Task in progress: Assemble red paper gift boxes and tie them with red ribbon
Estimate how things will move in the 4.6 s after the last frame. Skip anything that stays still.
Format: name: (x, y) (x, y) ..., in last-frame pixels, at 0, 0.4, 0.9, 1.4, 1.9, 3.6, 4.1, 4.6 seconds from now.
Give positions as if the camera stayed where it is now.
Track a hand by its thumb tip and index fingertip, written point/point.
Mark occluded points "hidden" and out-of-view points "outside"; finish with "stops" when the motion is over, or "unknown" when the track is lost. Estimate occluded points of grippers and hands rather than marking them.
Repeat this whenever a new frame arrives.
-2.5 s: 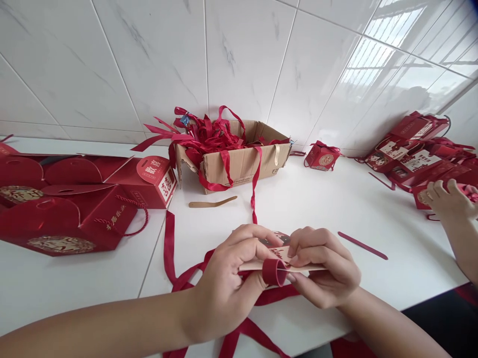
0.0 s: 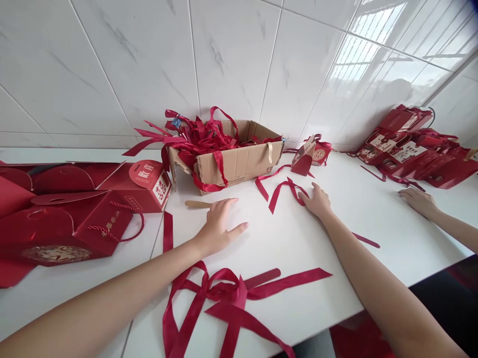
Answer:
plain red paper gift box: (13, 224) (13, 224) (13, 224) (13, 224) (13, 224) (13, 224) hidden (254, 205)
tangled long red ribbon: (228, 293) (222, 296) (231, 260) (264, 198) (266, 200) (304, 211) stops
short looped red ribbon: (290, 191) (305, 195) stops
flat dark red handle strap: (261, 279) (268, 258) (275, 235) (303, 215) stops
left hand: (246, 223)/(239, 202) (231, 212)/(234, 200) (222, 199)/(224, 199) (233, 213)/(232, 197) (222, 249)/(234, 230) unknown
right hand: (300, 191)/(312, 183) (250, 289)/(231, 236) (241, 279)/(225, 251) (263, 206)/(264, 195) (263, 206)/(264, 194) (385, 99)/(381, 104) unknown

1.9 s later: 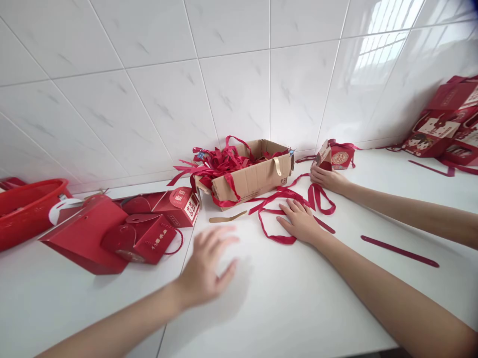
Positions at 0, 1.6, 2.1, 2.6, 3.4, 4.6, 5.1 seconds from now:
plain red paper gift box: (88, 234) (88, 234) outside (241, 217) (268, 219) stops
white illustrated wedding card: hidden (343, 105) hidden hidden (273, 191) (267, 211) (270, 211)
tangled long red ribbon: (279, 211) (297, 220) stops
right hand: (278, 217)/(279, 205) (362, 104)/(358, 110) unknown

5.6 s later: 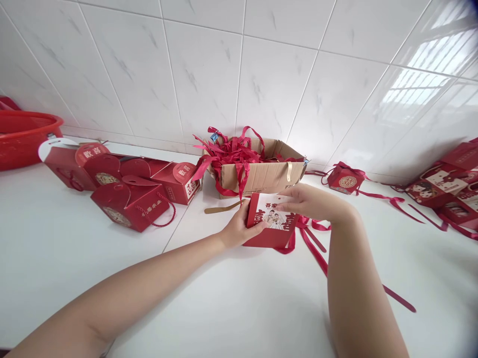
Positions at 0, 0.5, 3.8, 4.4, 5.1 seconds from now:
plain red paper gift box: (269, 223) (268, 223) (302, 252) (291, 228) (269, 297)
white illustrated wedding card: (275, 213) (274, 213) (330, 228) (308, 211) (291, 265)
cardboard box of red ribbons: (257, 166) (257, 166) (257, 176) (257, 174) (256, 161)
left hand: (266, 223)/(260, 206) (265, 223)/(262, 205) (212, 222)/(209, 218) (210, 216)/(213, 212) (239, 184)/(256, 167)
right hand: (277, 208)/(275, 213) (276, 209)/(282, 215) (327, 213)/(329, 221) (312, 204)/(304, 208) (319, 265)/(291, 272)

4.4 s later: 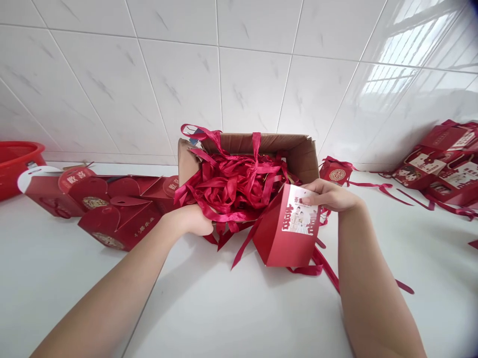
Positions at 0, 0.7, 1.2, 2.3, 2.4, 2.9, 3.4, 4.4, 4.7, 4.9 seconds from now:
plain red paper gift box: (288, 229) (263, 305) (252, 309) (254, 225) (252, 227) (251, 227) (248, 231) (253, 226) (248, 228) (248, 229)
white illustrated wedding card: (300, 211) (282, 271) (259, 293) (259, 212) (256, 213) (255, 215) (253, 216) (256, 214) (250, 219) (250, 219)
cardboard box of red ribbons: (246, 180) (240, 171) stops
red handle strap with gold stud: hidden (265, 210) (246, 229) (243, 213) (243, 212) (245, 209) (246, 215) (246, 204) stops
left hand: (205, 228)/(207, 224) (228, 194)/(242, 175) (254, 243)/(254, 235) (229, 208)/(239, 227) (230, 206)/(239, 223) (240, 205)/(247, 213) (240, 212)/(247, 226) (238, 198)/(246, 206) (239, 201)/(248, 209) (240, 202)/(248, 209)
right hand: (302, 203)/(296, 208) (308, 267)/(283, 277) (270, 279)/(261, 299) (261, 206)/(280, 207) (259, 207)/(274, 211) (262, 202)/(250, 183) (256, 217)/(249, 219) (264, 204)/(266, 202) (255, 208)/(272, 214) (257, 208)/(274, 211)

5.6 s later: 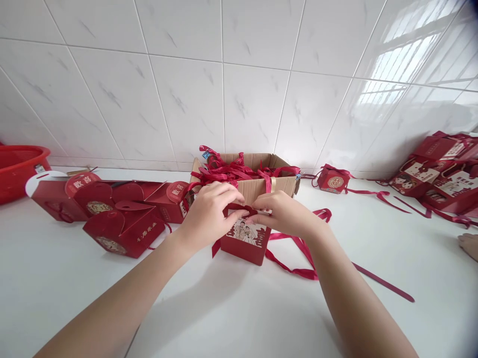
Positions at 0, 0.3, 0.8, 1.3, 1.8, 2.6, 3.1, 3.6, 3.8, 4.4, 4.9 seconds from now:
plain red paper gift box: (246, 237) (242, 236) (238, 232) (234, 253) (233, 268) (223, 267) (221, 258) (219, 260) (224, 268) (233, 269) (236, 261)
white illustrated wedding card: (248, 230) (243, 231) (242, 230) (239, 242) (237, 249) (223, 267) (230, 255) (235, 268) (237, 274) (236, 257) (240, 252)
red handle strap with gold stud: (240, 209) (234, 210) (215, 210) (216, 205) (214, 200) (209, 242) (211, 269) (221, 268) (219, 262) (226, 221) (232, 224)
left hand: (244, 208)/(243, 204) (244, 214)/(241, 218) (197, 205)/(204, 201) (188, 191)/(203, 185) (189, 180)/(191, 168) (220, 232)/(241, 224) (209, 258)/(228, 259) (212, 258)/(234, 262) (213, 252)/(233, 256) (232, 228)/(238, 228) (236, 230)/(239, 227)
right hand: (248, 220)/(268, 222) (248, 219)/(257, 226) (248, 222)/(248, 229) (243, 229)/(269, 237) (240, 223)/(265, 229) (239, 261)/(250, 271) (238, 268)/(247, 277) (238, 265)/(250, 270) (239, 265)/(244, 265) (240, 237)/(243, 223) (242, 236)/(246, 227)

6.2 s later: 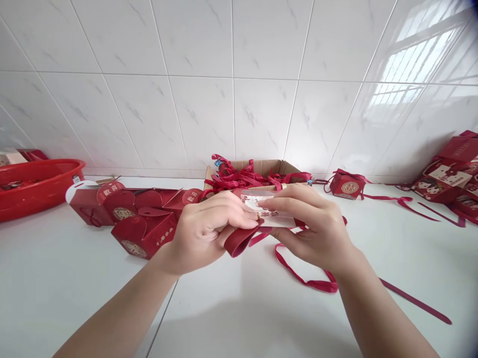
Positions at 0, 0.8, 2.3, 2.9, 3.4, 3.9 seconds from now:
plain red paper gift box: (263, 217) (254, 228) (255, 239) (249, 239) (248, 239) (267, 233)
white illustrated wedding card: (267, 211) (258, 226) (257, 229) (251, 230) (250, 230) (270, 222)
red handle strap with gold stud: (239, 240) (241, 221) (245, 200) (249, 208) (249, 207) (268, 198)
left hand: (250, 228)/(261, 232) (245, 216)/(253, 218) (254, 208)/(253, 204) (247, 204)/(243, 208) (247, 205)/(242, 209) (248, 205)/(243, 198)
right hand: (267, 221)/(263, 213) (260, 216)/(252, 213) (256, 210)/(252, 205) (250, 216)/(254, 210) (250, 213)/(254, 210) (273, 209)/(277, 207)

